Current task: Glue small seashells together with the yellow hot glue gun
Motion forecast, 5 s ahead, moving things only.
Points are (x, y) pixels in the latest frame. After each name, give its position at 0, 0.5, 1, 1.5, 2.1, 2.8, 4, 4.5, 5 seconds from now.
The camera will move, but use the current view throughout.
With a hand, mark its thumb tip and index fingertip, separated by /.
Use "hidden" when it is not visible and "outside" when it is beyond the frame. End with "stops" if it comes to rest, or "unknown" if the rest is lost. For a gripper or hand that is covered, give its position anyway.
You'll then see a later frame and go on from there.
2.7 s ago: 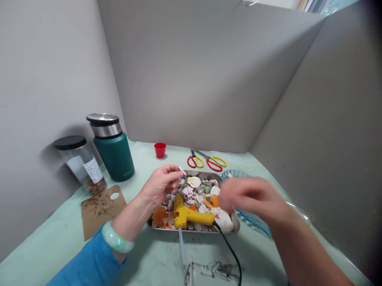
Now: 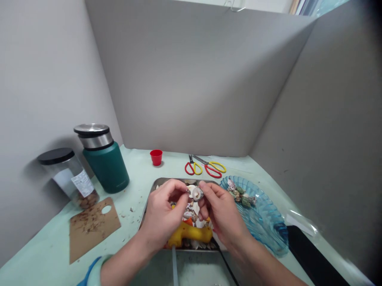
silver metal hair clip: (187, 190) (186, 187) (186, 187) (186, 189) (188, 188) (187, 189) (190, 188) (181, 184) (181, 188)
gray speckled spiral seashell: (196, 193) (195, 192) (193, 189) (190, 191) (192, 189) (191, 193) (196, 187) (192, 182) (185, 190)
left hand: (185, 195)/(189, 195) (185, 192)/(186, 192) (189, 191)/(186, 191) (190, 194)/(186, 194) (191, 191)/(188, 189) (193, 189)/(193, 188) (190, 188)/(189, 190) (177, 185)/(180, 189) (178, 187)/(179, 188)
right hand: (201, 182)/(199, 196) (199, 182)/(196, 192) (198, 192)/(194, 188) (197, 195)/(193, 192) (197, 194)/(195, 190) (197, 190)/(192, 189) (197, 190)/(199, 182) (199, 187)/(198, 182) (192, 197)/(191, 189)

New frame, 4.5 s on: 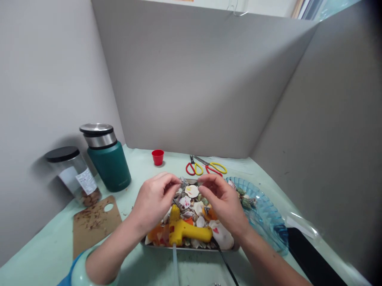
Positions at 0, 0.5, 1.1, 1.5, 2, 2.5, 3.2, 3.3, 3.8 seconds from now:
silver metal hair clip: (182, 183) (182, 187) (183, 185) (186, 189) (186, 192) (191, 188) (185, 187) stops
gray speckled spiral seashell: (193, 182) (187, 189) (189, 189) (189, 192) (188, 196) (194, 188) (189, 187) (188, 187) (189, 190)
left hand: (178, 184)/(181, 188) (180, 186)/(180, 188) (182, 184)/(182, 183) (188, 187)/(188, 183) (190, 193)/(188, 191) (188, 187)/(190, 184) (184, 188)/(184, 191) stops
right hand: (200, 187)/(199, 182) (193, 196)/(192, 189) (193, 190)/(189, 194) (193, 193)/(186, 194) (191, 196)/(183, 197) (196, 191)/(192, 186) (195, 195)/(192, 185) (195, 194)/(193, 185) (192, 197)/(191, 187)

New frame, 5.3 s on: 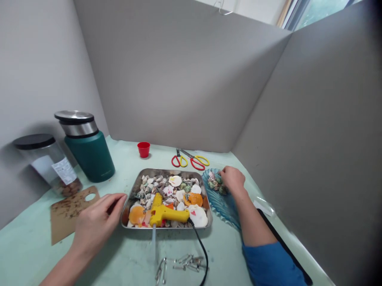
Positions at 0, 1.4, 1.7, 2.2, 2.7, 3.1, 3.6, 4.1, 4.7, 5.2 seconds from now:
yellow hot glue gun: (162, 213) (162, 206) (181, 188) (180, 203) (182, 206) (182, 206) (182, 206) (182, 206) (182, 206) (183, 199)
small pale gray seashell: hidden hidden hidden hidden (140, 150) (136, 145) (137, 167) hidden hidden hidden
left hand: (125, 199)/(124, 198) (122, 192)/(125, 194) (133, 191)/(136, 193) (146, 189)/(149, 194) (141, 152)/(145, 148) (132, 141)/(138, 137) (146, 151)/(148, 157) (158, 164)/(159, 162) (150, 184)/(155, 185) (157, 190)/(162, 192)
right hand: (221, 172)/(223, 169) (170, 210)/(173, 207) (190, 191)/(192, 190) (191, 207)/(190, 202) (171, 192)/(172, 194) (141, 196)/(144, 191) (168, 187)/(169, 192) (180, 181)/(178, 186) (183, 186)/(180, 186) (194, 204)/(189, 197)

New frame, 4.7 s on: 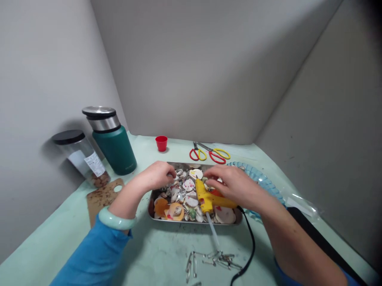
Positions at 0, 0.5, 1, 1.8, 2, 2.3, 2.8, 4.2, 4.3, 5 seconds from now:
yellow hot glue gun: (207, 198) (207, 195) (221, 177) (232, 155) (234, 146) (224, 152) (231, 148) (258, 145) (260, 144) (252, 145)
silver metal hair clip: hidden hidden hidden (198, 168) (202, 166) (204, 163) (188, 169) hidden hidden hidden
left hand: (172, 178)/(177, 179) (179, 184)/(184, 186) (179, 187)/(182, 190) (197, 171)/(197, 170) (201, 166)/(199, 162) (203, 165)/(202, 159) (188, 172)/(190, 172) (187, 178)/(184, 174) (188, 177)/(184, 178) (177, 196)/(181, 197)
right hand: (209, 181)/(205, 181) (221, 200)/(214, 193) (227, 190)/(222, 182) (224, 172)/(226, 175) (220, 159)/(218, 157) (208, 164)/(209, 163) (216, 160)/(215, 161) (239, 158)/(238, 163) (240, 157)/(238, 163) (233, 158)/(233, 164)

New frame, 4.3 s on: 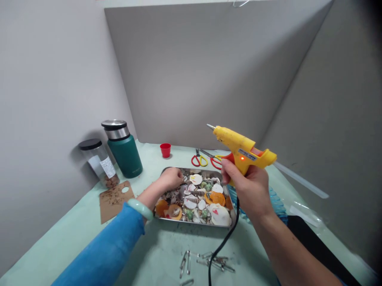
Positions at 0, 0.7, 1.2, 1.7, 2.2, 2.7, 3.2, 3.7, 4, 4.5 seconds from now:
yellow hot glue gun: (242, 149) (235, 150) (231, 151) (231, 151) (229, 152) (229, 153) (226, 154) (225, 155) (219, 157) (218, 157)
left hand: (187, 181)/(184, 182) (177, 198)/(181, 199) (182, 194)/(183, 197) (177, 184)/(179, 187) (191, 212)/(192, 208) (181, 200)/(185, 201) (177, 207)/(181, 208) (183, 199)/(185, 202) (189, 185)/(188, 184) (180, 191)/(182, 195)
right hand: (223, 160)/(223, 165) (219, 161)/(220, 166) (216, 161)/(218, 167) (216, 163)/(217, 168) (214, 163)/(217, 170) (213, 164)/(216, 169) (211, 166)/(213, 171) (211, 166)/(213, 173) (208, 168)/(211, 174) (207, 169)/(211, 174)

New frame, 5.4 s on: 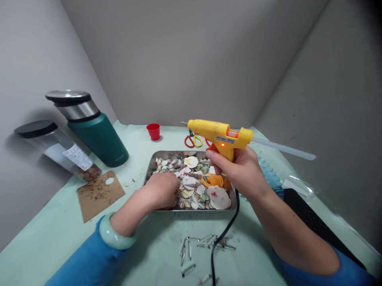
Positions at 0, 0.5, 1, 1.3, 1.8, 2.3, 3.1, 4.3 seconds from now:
yellow hot glue gun: (220, 136) (221, 136) (221, 135) (222, 136) (221, 135) (221, 135) (210, 142) (217, 136)
silver metal hair clip: hidden hidden hidden (179, 175) hidden hidden (194, 173) hidden
left hand: (175, 195)/(176, 195) (177, 183)/(179, 184) (175, 175)/(176, 176) (180, 176)/(181, 176) (174, 182)/(178, 182) (177, 178)/(178, 180) (186, 172)/(187, 174) (184, 180)/(189, 181)
right hand: (207, 152)/(211, 153) (207, 152)/(210, 154) (208, 152)/(209, 152) (208, 151)/(210, 152) (208, 151)/(211, 155) (207, 152)/(209, 151) (203, 156)/(205, 158) (207, 152)/(209, 153)

